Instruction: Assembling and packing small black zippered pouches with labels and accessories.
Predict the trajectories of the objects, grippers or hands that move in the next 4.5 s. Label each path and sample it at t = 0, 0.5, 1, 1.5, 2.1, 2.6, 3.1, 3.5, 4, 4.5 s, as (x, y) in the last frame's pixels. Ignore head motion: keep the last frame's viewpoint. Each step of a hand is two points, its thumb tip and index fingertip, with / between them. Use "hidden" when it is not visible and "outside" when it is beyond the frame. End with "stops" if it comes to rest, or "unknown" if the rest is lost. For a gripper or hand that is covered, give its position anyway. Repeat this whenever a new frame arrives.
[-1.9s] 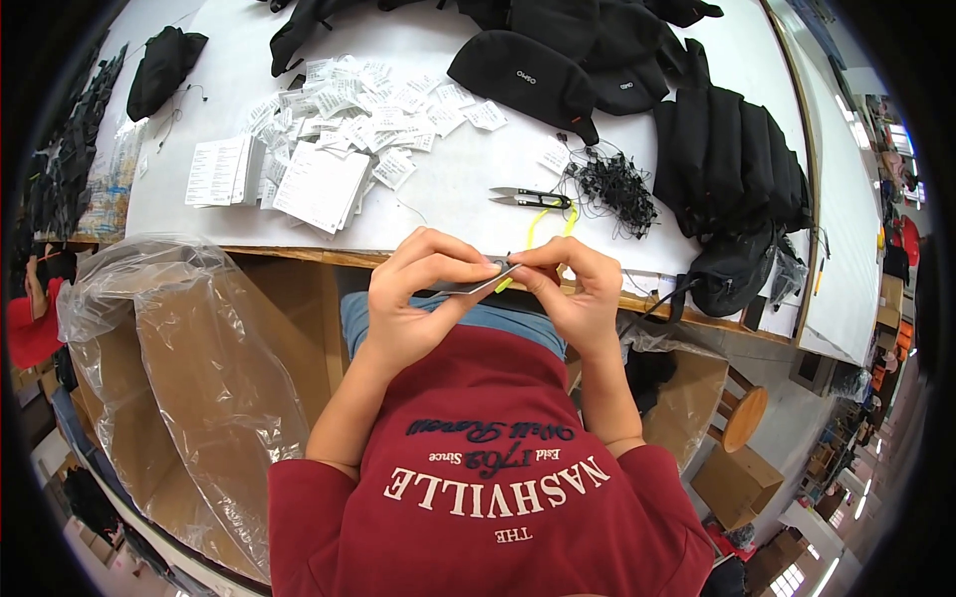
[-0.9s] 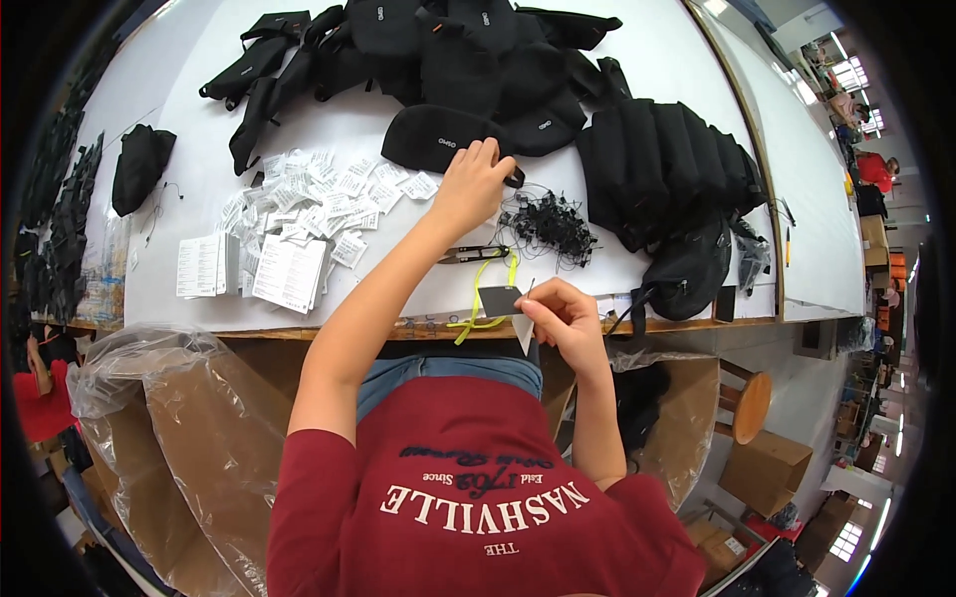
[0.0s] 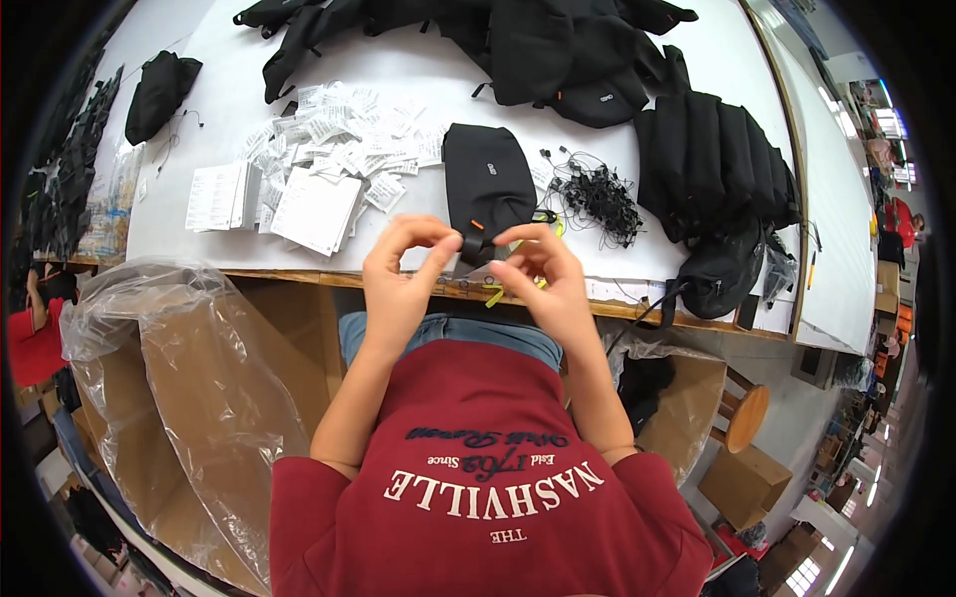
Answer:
black zippered OSMO pouch: (488, 187) (488, 186) (490, 188) (497, 195) (496, 198) (496, 193) (481, 275) (471, 281) stops
black hang tag with white label and string: (475, 266) (501, 262) (500, 268) (503, 297) (506, 332) hidden hidden hidden (482, 346) (479, 345)
left hand: (455, 245)/(450, 238) (486, 279)/(482, 274) (494, 290)/(489, 285) (498, 317)/(492, 309) (500, 314)/(492, 305) (528, 369)/(526, 359) (453, 290)/(468, 271) (441, 294)/(456, 277) (438, 294)/(450, 280) (427, 297)/(439, 281)
right hand: (497, 270)/(502, 252) (528, 264)/(524, 249) (518, 279)/(518, 257) (508, 316)/(509, 296) (509, 310)/(513, 297) (485, 245)/(501, 213) (527, 285)/(521, 267) (511, 300)/(504, 281) (498, 305)/(495, 287) (503, 310)/(497, 274)

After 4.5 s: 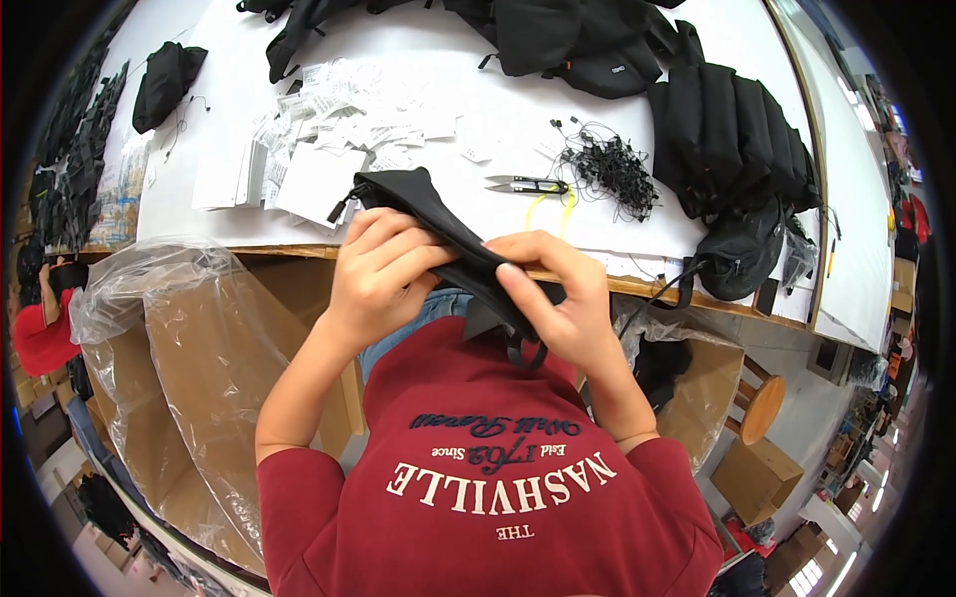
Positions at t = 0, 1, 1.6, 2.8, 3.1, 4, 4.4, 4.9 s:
black zippered OSMO pouch: (463, 249) (420, 329) (434, 302) (516, 290) (524, 298) (512, 225) (435, 177) (420, 176)
black hang tag with white label and string: (481, 318) (640, 266) (579, 163) hidden hidden hidden hidden hidden
left hand: (429, 269)/(440, 251) (409, 347)/(391, 337) (419, 340)/(413, 320) (497, 320)/(500, 301) (514, 316)/(515, 296) (495, 211)/(480, 169) (425, 186)/(433, 156) (395, 165)/(404, 146)
right hand: (506, 280)/(499, 243) (638, 274)/(631, 269) (588, 156)/(571, 166) (537, 302)/(553, 301) (540, 294)/(547, 293) (547, 266)/(548, 252) (555, 222)/(545, 210) (523, 265)/(537, 235)

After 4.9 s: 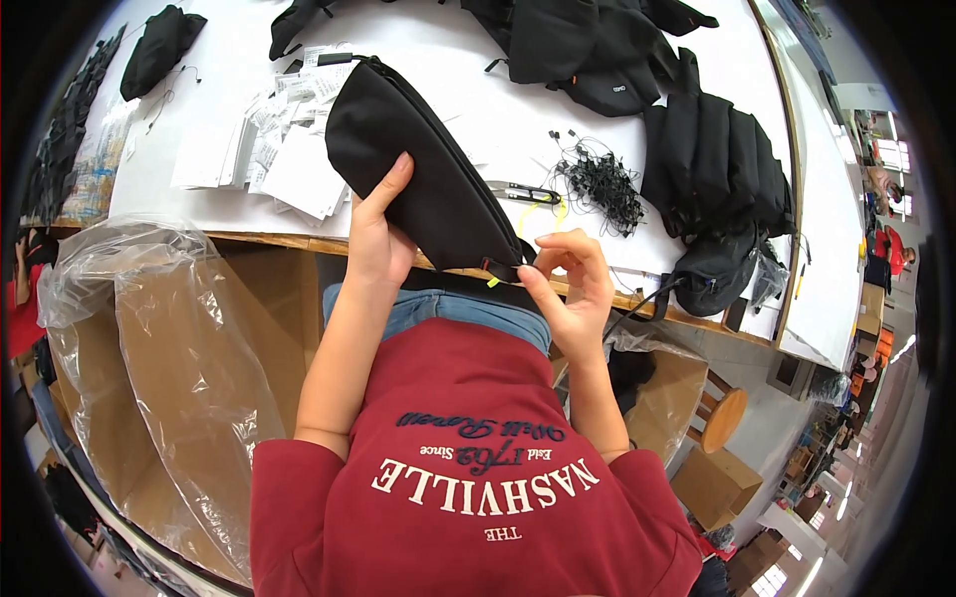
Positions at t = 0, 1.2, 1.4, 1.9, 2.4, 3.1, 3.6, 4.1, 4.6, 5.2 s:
black zippered OSMO pouch: (423, 172) (504, 259) (507, 260) (450, 204) (436, 185) (484, 227) (481, 215) (492, 229) (499, 261) (490, 263)
left hand: (398, 158)/(406, 139) (509, 229)/(525, 224) (511, 229)/(530, 233) (440, 174)/(466, 178) (413, 160)/(436, 159) (422, 231)/(411, 177) (418, 232)/(401, 167) (406, 215)/(402, 193) (406, 224)/(426, 216) (436, 272)/(446, 238)
right hand: (518, 270)/(535, 242) (568, 169)/(575, 169) (572, 172)/(582, 172) (473, 274)/(484, 266) (479, 275)/(500, 234) (541, 234)/(561, 173) (555, 200)/(561, 162) (568, 250)/(572, 220) (566, 300)/(560, 275) (531, 282)/(532, 259)

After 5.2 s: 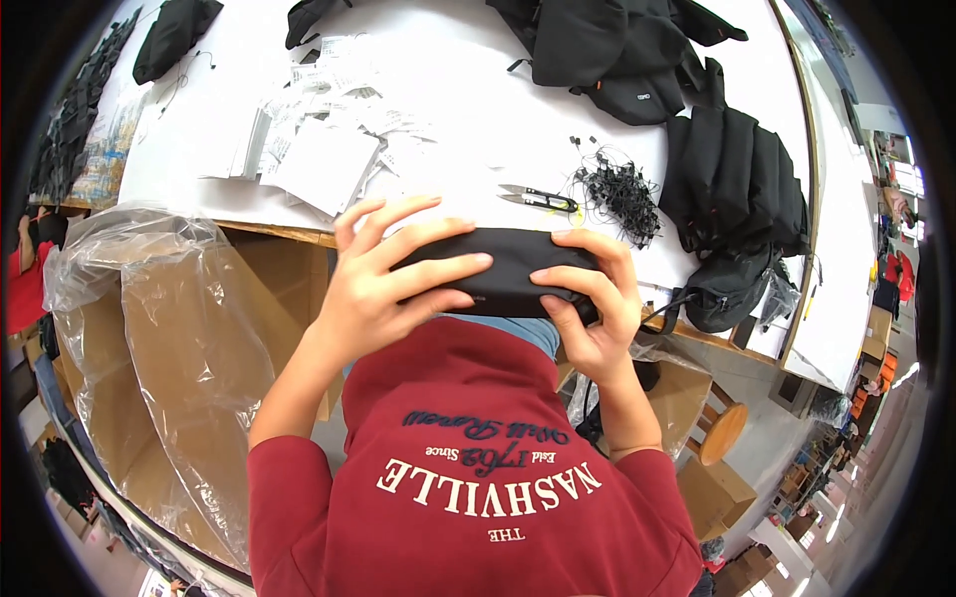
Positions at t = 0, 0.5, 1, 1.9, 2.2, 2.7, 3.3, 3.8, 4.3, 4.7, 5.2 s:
black zippered OSMO pouch: (500, 272) (822, 216) (792, 200) stops
black hang tag with white label and string: hidden hidden hidden hidden (271, 148) (294, 183) (463, 250) (491, 264) (486, 286) (498, 297) (498, 261)
left hand: (447, 280)/(457, 246) (370, 231)/(371, 231) (311, 178)/(292, 148) (290, 166)/(260, 157) (282, 165)/(257, 156) (292, 171)/(268, 156) (481, 250)/(483, 232) (472, 278)/(504, 231) unknown
right hand: (540, 294)/(543, 273) (829, 268)/(836, 267) (783, 223)/(793, 219) (600, 184)/(606, 174) (561, 187)/(562, 179) (704, 154)/(704, 152) (515, 245)/(525, 247) (540, 265)/(550, 256) (526, 290)/(534, 281) (531, 285)/(539, 278) (520, 253)/(518, 253)

